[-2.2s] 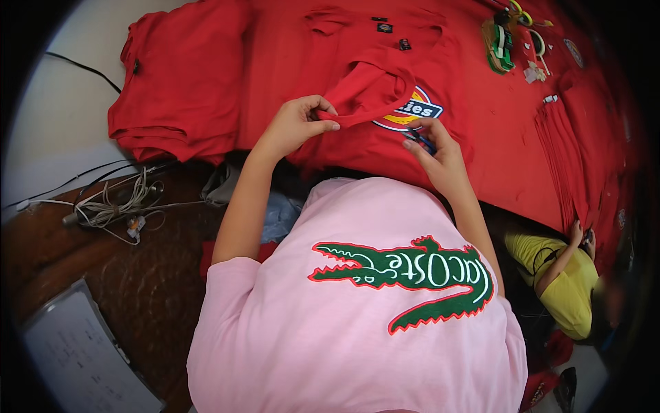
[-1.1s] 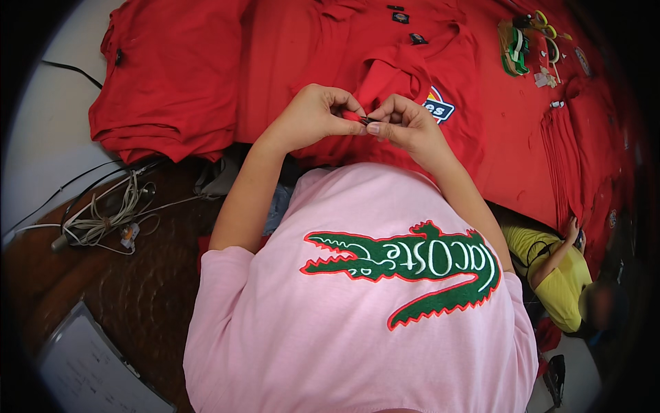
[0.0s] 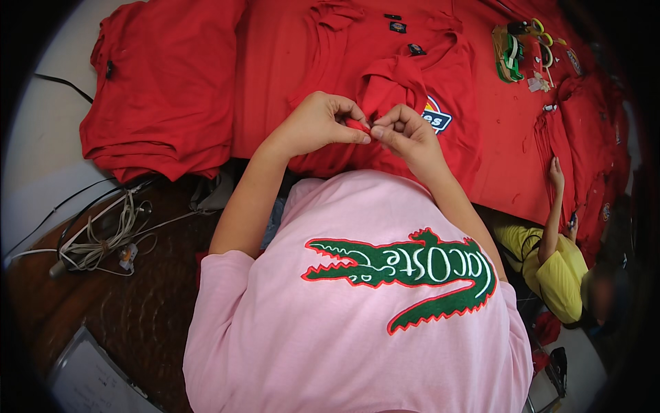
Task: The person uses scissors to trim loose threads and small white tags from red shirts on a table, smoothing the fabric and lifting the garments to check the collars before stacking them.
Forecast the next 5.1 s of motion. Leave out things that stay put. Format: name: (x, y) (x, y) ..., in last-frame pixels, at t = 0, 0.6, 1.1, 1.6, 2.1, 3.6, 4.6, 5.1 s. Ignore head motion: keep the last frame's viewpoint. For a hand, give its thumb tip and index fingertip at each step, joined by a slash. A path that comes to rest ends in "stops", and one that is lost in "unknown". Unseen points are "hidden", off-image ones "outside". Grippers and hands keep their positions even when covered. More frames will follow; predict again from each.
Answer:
blue thread snips: (384, 128) (406, 106) (396, 109) (381, 138) (388, 124) (396, 130) (516, 148) (449, 113)
red tank top with Dickies logo: (410, 116) (406, 121) (407, 120) (404, 122) (406, 119) (404, 122) (374, 110) (374, 110)
left hand: (365, 141)/(363, 130) (364, 139)/(356, 126) (356, 133)/(352, 123) (352, 137)/(351, 134) (355, 132)/(354, 121) (359, 132)/(359, 120) (259, 97)/(255, 88) (409, 111)/(430, 97)
right hand: (376, 130)/(380, 125) (397, 104)/(391, 110) (379, 119)/(384, 113) (370, 142)/(371, 143) (369, 130)/(367, 120) (375, 128)/(377, 124) (506, 140)/(497, 139) (429, 116)/(433, 119)

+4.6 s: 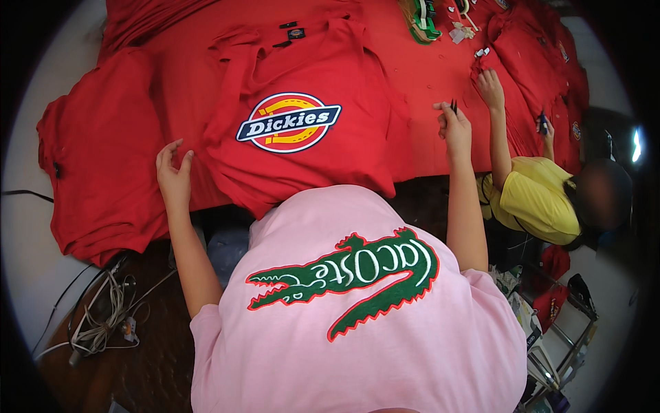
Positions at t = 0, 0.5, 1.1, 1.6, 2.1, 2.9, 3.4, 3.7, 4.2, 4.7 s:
blue thread snips: (454, 108) (367, 100) (376, 122) (376, 119) (362, 137) (422, 133) (517, 155) hidden hidden hidden
red tank top with Dickies logo: (294, 126) (294, 126) (294, 133) (288, 131) (290, 131) (292, 132) (338, 177) (486, 258) (357, 276) (419, 277)
left hand: (190, 149)/(184, 141) (324, 115)/(340, 93) (268, 146)/(281, 128) (328, 139)/(333, 139) (333, 138)/(338, 138) (208, 146)/(203, 136) (151, 212)/(145, 207) unknown
right hand: (441, 103)/(432, 106) (347, 112)/(353, 113) (358, 131)/(354, 128) (362, 124)/(361, 110) (362, 145)/(359, 132) (400, 133)/(408, 131) (500, 156)/(504, 152) (614, 177)/(622, 174) (457, 260)/(462, 258) (545, 225)/(551, 222)

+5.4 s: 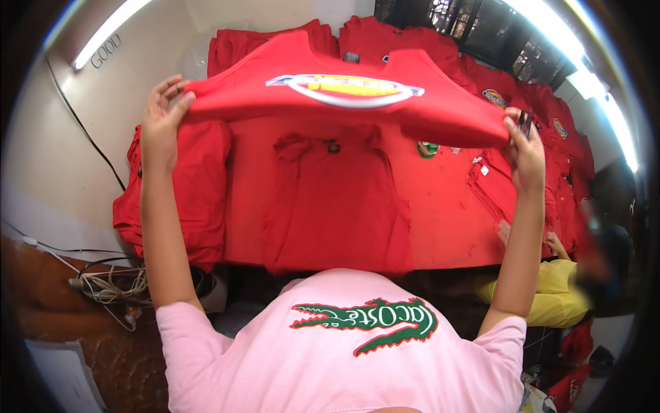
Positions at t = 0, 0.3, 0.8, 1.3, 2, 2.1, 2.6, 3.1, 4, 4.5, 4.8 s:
blue thread snips: (525, 124) (438, 224) (433, 217) hidden hidden hidden hidden (429, 209) stops
red tank top with Dickies logo: (346, 95) (329, 199) (334, 222) (329, 212) (328, 208) (328, 208) (329, 212) (331, 214) stops
left hand: (196, 96)/(187, 79) (245, 225)/(235, 205) (273, 190)/(271, 187) (281, 154)/(301, 158) (267, 152)/(284, 156) (271, 154)/(284, 156) (268, 170)/(277, 173) (255, 238)/(254, 239) (321, 236)/(321, 222) (303, 177)/(300, 154) (304, 176)/(300, 152)
right hand: (506, 124)/(507, 115) (428, 224)/(429, 220) (431, 218)/(435, 216) (383, 160)/(379, 163) (388, 152)/(385, 152) (388, 152)/(385, 153) (389, 158)/(390, 161) (407, 228)/(416, 229) (359, 213)/(363, 191) (368, 178)/(376, 157) (363, 176)/(368, 158)

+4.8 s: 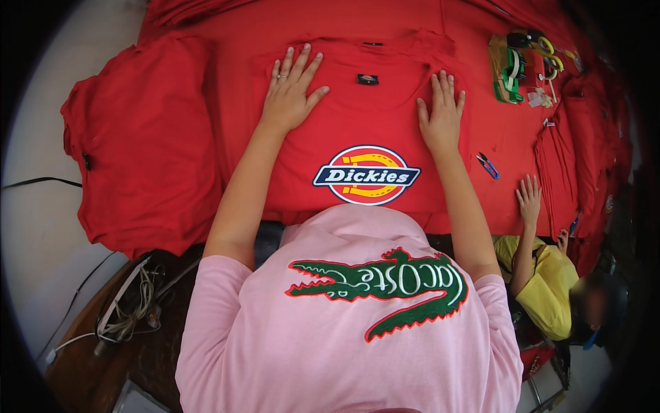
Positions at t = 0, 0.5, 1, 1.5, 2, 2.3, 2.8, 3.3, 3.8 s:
right hand: (416, 100)/(429, 78) (392, 101)/(394, 100) (417, 102)/(428, 77) (399, 97)/(390, 75) (402, 102)/(376, 92) (403, 101)/(378, 91) (403, 105)/(380, 82) (426, 177)/(429, 155) (452, 188)/(463, 184)

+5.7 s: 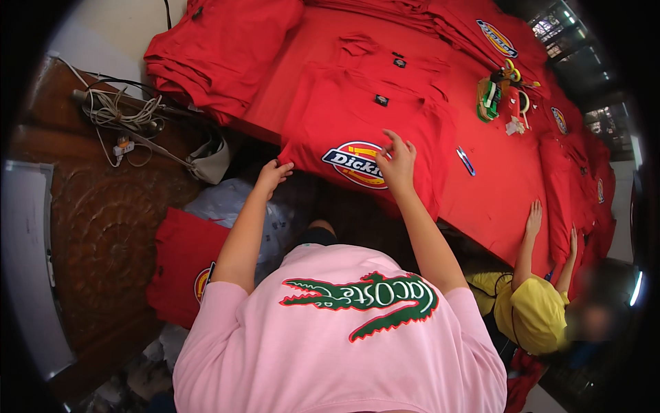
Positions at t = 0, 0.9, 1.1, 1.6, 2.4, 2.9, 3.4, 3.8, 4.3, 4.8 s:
red tank top with Dickies logo: (363, 152) (364, 163) (365, 157) (365, 151) (388, 145) outside (487, 40) stops
plain red tank top: (392, 77) (392, 77) (392, 77) (392, 77) (392, 77) (392, 77) (392, 77) (392, 77) (380, 116) (368, 151)
plain red tank top: hidden hidden hidden hidden hidden (397, 55) (397, 55) (397, 55) (397, 55) (393, 83)
left hand: (290, 163)/(288, 162) (288, 177)/(287, 171) (289, 177)/(288, 169) (276, 171)/(275, 164) (243, 13)/outside unknown
right hand: (382, 151)/(385, 136) (454, 168)/(451, 175) (444, 210)/(446, 218) (438, 216)/(439, 213) (564, 152)/(565, 142) unknown

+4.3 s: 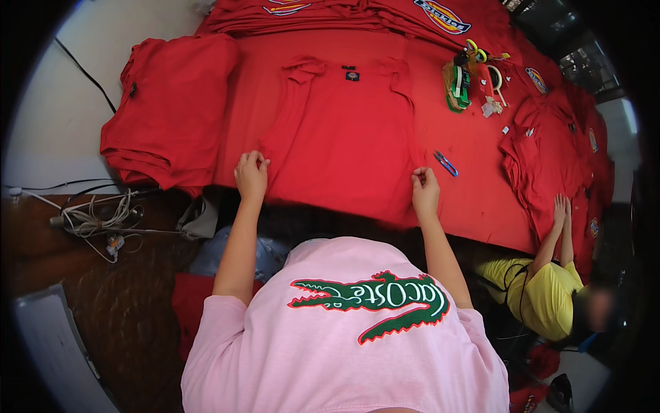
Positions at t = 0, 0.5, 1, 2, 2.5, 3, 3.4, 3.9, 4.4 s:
plain red tank top: (343, 148) (343, 183) (346, 173) (346, 173) (346, 173) (350, 172) (342, 168) (339, 178) (345, 179)
plain red tank top: (349, 67) (349, 101) stops
left hand: (264, 160)/(257, 159) (243, 186)/(239, 188) (349, 175)/(351, 150) (317, 127)/(309, 100) (317, 128)/(310, 103) (344, 121)/(348, 108) (314, 99)/(316, 88) (287, 145)/(295, 139) (317, 152)/(324, 143)
right hand: (415, 175)/(419, 173) (434, 224)/(436, 221) (374, 182)/(378, 158) (390, 126)/(405, 106) (387, 126)/(391, 110) (380, 130)/(377, 117) (394, 125)/(392, 116) (393, 169)/(390, 162) (381, 161)/(378, 154)

